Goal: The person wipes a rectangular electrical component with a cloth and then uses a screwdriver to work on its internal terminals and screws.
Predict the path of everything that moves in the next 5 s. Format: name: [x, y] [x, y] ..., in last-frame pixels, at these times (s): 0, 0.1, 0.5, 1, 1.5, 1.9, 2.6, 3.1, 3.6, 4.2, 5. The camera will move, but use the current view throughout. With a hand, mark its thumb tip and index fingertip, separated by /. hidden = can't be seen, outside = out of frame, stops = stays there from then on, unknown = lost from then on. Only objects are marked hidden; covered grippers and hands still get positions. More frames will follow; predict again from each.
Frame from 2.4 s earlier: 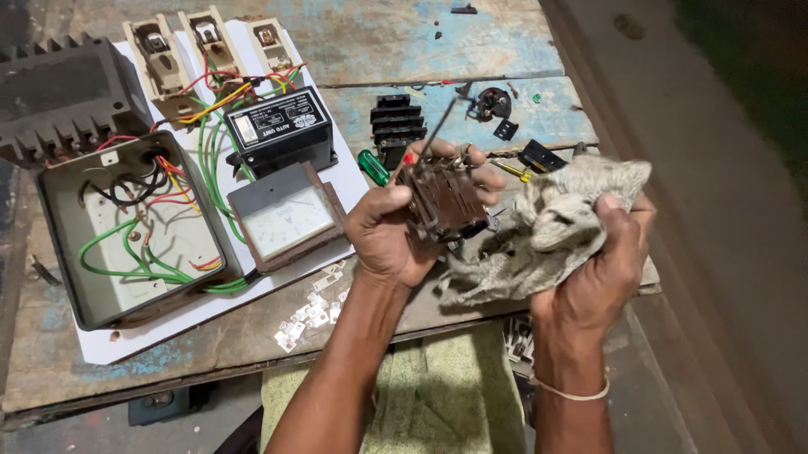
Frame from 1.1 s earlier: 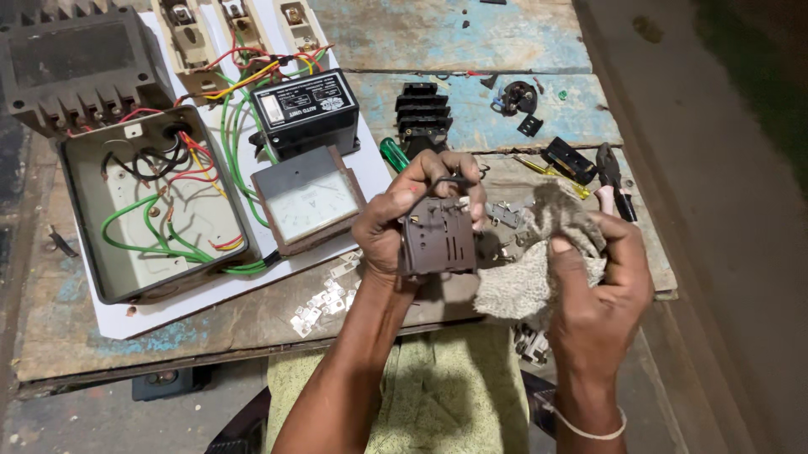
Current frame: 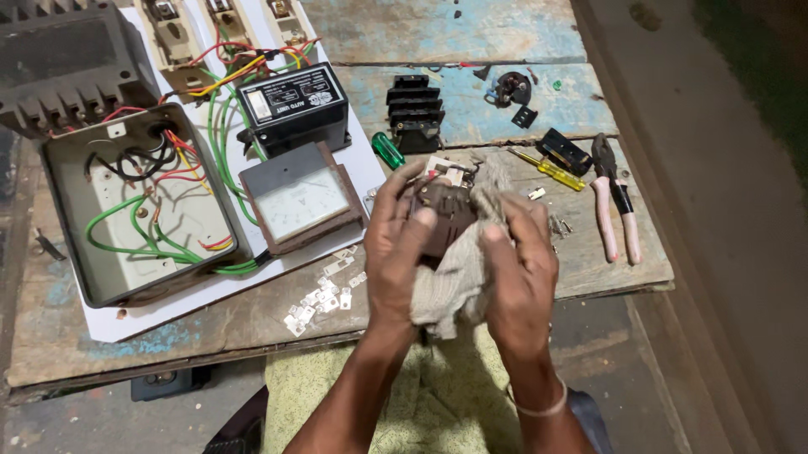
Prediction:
brown rectangular electrical component: [444, 219] [439, 223] [432, 219] [427, 218] [423, 226] [416, 225] [420, 229] [422, 231] [413, 221] [418, 227] [412, 238]
off-white cloth rag: [462, 271] [460, 280] [446, 267] [464, 237] [457, 242] [443, 249] [450, 245] [453, 244] [456, 260] [440, 262] [433, 252]
left hand: [430, 219]/[418, 170] [416, 205]/[418, 172] [427, 221]/[416, 181] [428, 234]/[418, 186] [436, 250]/[423, 187] [430, 250]/[416, 176] [436, 258]/[419, 177] [437, 266]/[416, 175] [416, 246]/[392, 163] [416, 266]/[407, 177] [399, 222]/[417, 188]
right hand: [487, 225]/[483, 199] [489, 234]/[476, 213] [463, 229]/[462, 210] [466, 224]/[470, 211] [435, 211]/[460, 195] [438, 244]/[458, 209] [440, 211]/[463, 188] [441, 210]/[468, 188] [467, 246]/[493, 219] [447, 229]/[467, 210] [431, 238]/[438, 222]

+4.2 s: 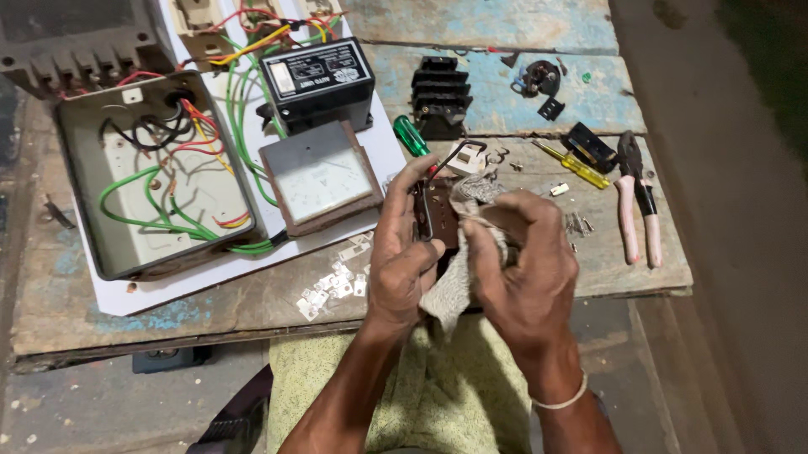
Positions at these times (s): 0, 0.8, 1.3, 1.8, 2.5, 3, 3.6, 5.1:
brown rectangular electrical component: [438, 216] [432, 227] [437, 218] [434, 220] [445, 232] [449, 238] [452, 236] [434, 300]
off-white cloth rag: [462, 252] [454, 242] [460, 248] [460, 249] [475, 258] [528, 270] [547, 277] [568, 379]
left hand: [435, 255]/[429, 163] [420, 209]/[440, 175] [438, 220]/[422, 180] [432, 223]/[416, 178] [437, 233]/[423, 182] [437, 241]/[419, 181] [428, 239]/[407, 176] [411, 318]/[404, 240]
right hand: [471, 219]/[494, 200] [453, 228]/[461, 211] [461, 243]/[482, 226] [453, 256]/[472, 244] [485, 236]/[498, 216] [544, 229]/[577, 205] [584, 214]/[620, 207] [621, 361]/[619, 299]

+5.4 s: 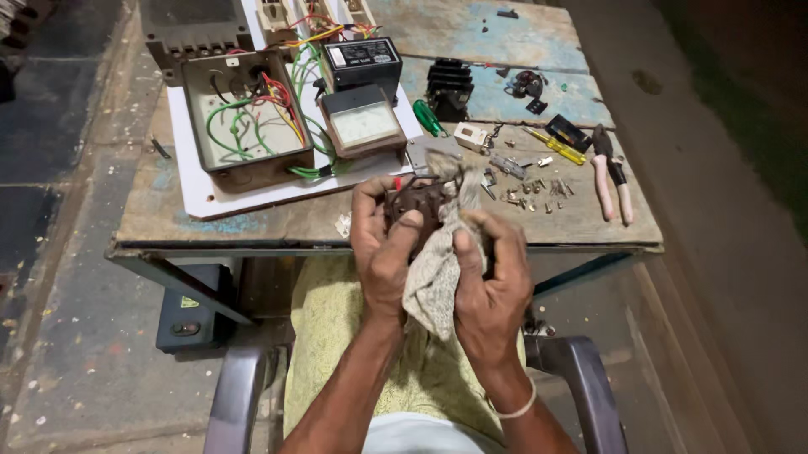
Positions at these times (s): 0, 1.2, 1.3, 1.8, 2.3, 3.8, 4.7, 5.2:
brown rectangular electrical component: [417, 209] [416, 226] [417, 225] [411, 228] [408, 225] [421, 250] [440, 262] [423, 249]
off-white cloth rag: [442, 252] [437, 252] [429, 278] [425, 276] [435, 255] [455, 281] [469, 301] [470, 292]
left hand: [414, 218]/[399, 187] [409, 235]/[404, 206] [409, 231]/[403, 203] [403, 224]/[394, 203] [401, 235]/[398, 210] [411, 240]/[421, 220] [433, 243]/[441, 230] [408, 238]/[418, 218]
right hand: [462, 235]/[466, 217] [465, 225]/[469, 214] [453, 247]/[457, 236] [436, 262]/[438, 245] [442, 246]/[464, 232] [460, 241]/[477, 220] [475, 248]/[502, 220] [508, 243]/[522, 221]

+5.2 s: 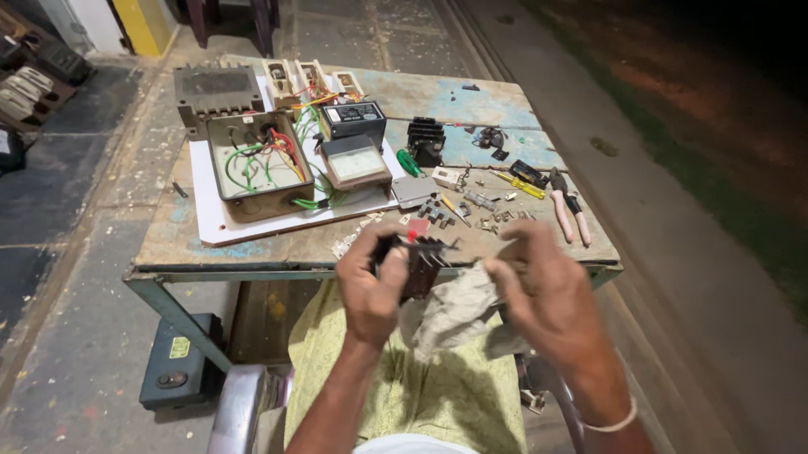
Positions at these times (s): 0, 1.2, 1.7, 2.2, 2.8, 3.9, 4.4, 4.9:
brown rectangular electrical component: [414, 266] [393, 259] [391, 255] [387, 252] [380, 238] [397, 242] [409, 241] [410, 243]
off-white cloth rag: [460, 310] [408, 298] [439, 329] [546, 274] [378, 302] [400, 296] [406, 300] [404, 305]
left hand: [401, 254]/[410, 236] [385, 257]/[398, 233] [362, 245]/[375, 222] [353, 228]/[362, 216] [358, 230]/[358, 220] [378, 240]/[379, 228] [393, 241]/[393, 229] [394, 239]/[394, 229]
right hand: [495, 262]/[507, 240] [424, 284]/[431, 253] [483, 302]/[472, 281] [629, 285]/[643, 277] [411, 287]/[392, 259] [417, 261]/[418, 243] stops

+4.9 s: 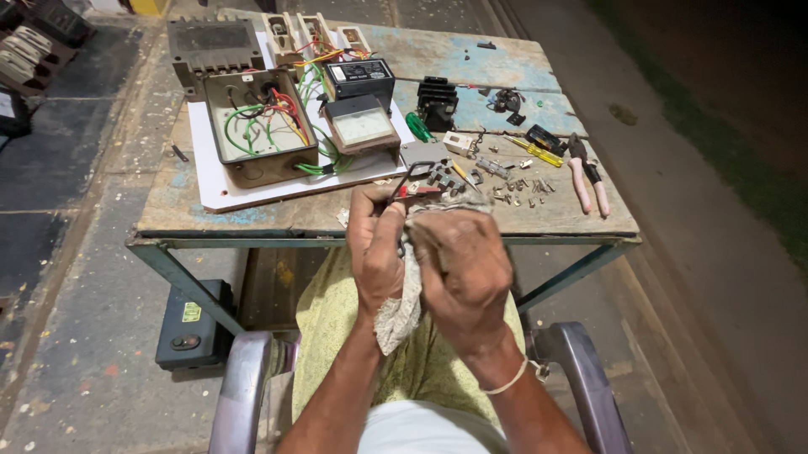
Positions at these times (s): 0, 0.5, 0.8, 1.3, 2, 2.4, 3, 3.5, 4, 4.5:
brown rectangular electrical component: [414, 212] [418, 216] [427, 218] [430, 222] [420, 220] [433, 226] [438, 227] [437, 229] [434, 234] [422, 223]
off-white cloth rag: [408, 277] [419, 273] [439, 269] [446, 264] [422, 277] [442, 277] [450, 280] [447, 288] [464, 290] [433, 285]
left hand: [398, 207]/[398, 196] [398, 205]/[399, 193] [419, 221]/[415, 201] [427, 225]/[420, 208] [422, 215]/[419, 190] [431, 220]/[433, 197] [444, 228]/[440, 209] [437, 231]/[434, 211] [413, 223]/[420, 201] [418, 234]/[424, 205]
right hand: [419, 231]/[421, 218] [436, 225]/[444, 212] [459, 208]/[473, 203] [466, 206]/[479, 205] [453, 234]/[457, 211] [458, 227]/[471, 214] [476, 218]/[488, 214] [471, 236]/[475, 223] [499, 233]/[511, 231] [461, 224]/[473, 217]

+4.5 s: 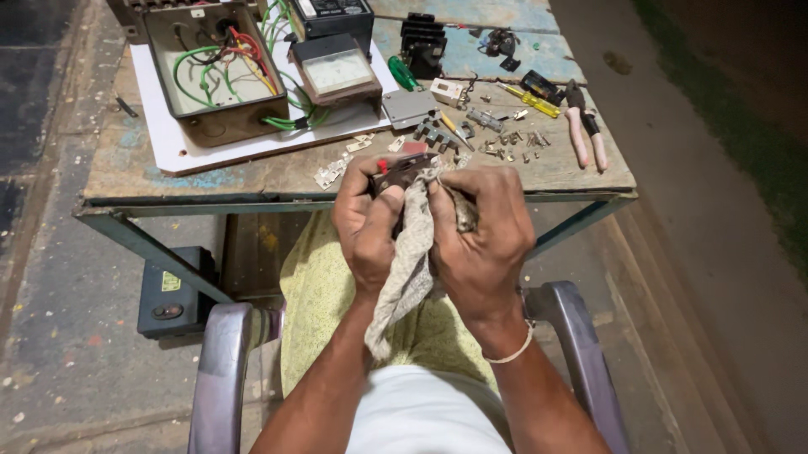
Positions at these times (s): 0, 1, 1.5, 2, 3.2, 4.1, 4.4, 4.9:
brown rectangular electrical component: [399, 185] [396, 194] [392, 188] [382, 180] [382, 181] [376, 182] [381, 183] [383, 186]
off-white cloth rag: [410, 252] [418, 254] [491, 265] [400, 217] [390, 218] [397, 229] [384, 225] [408, 243]
left hand: [395, 197]/[400, 164] [397, 198]/[414, 177] [372, 179]/[386, 164] [374, 178]/[377, 159] [361, 176]/[370, 156] [342, 157]/[354, 160] [343, 163]/[368, 166] [335, 166]/[360, 163]
right hand: [440, 184]/[453, 177] [447, 193]/[448, 175] [522, 221]/[508, 205] [426, 184]/[426, 164] [410, 206]/[404, 186] [417, 202]/[407, 192] [401, 205]/[404, 191] [431, 215]/[435, 206]

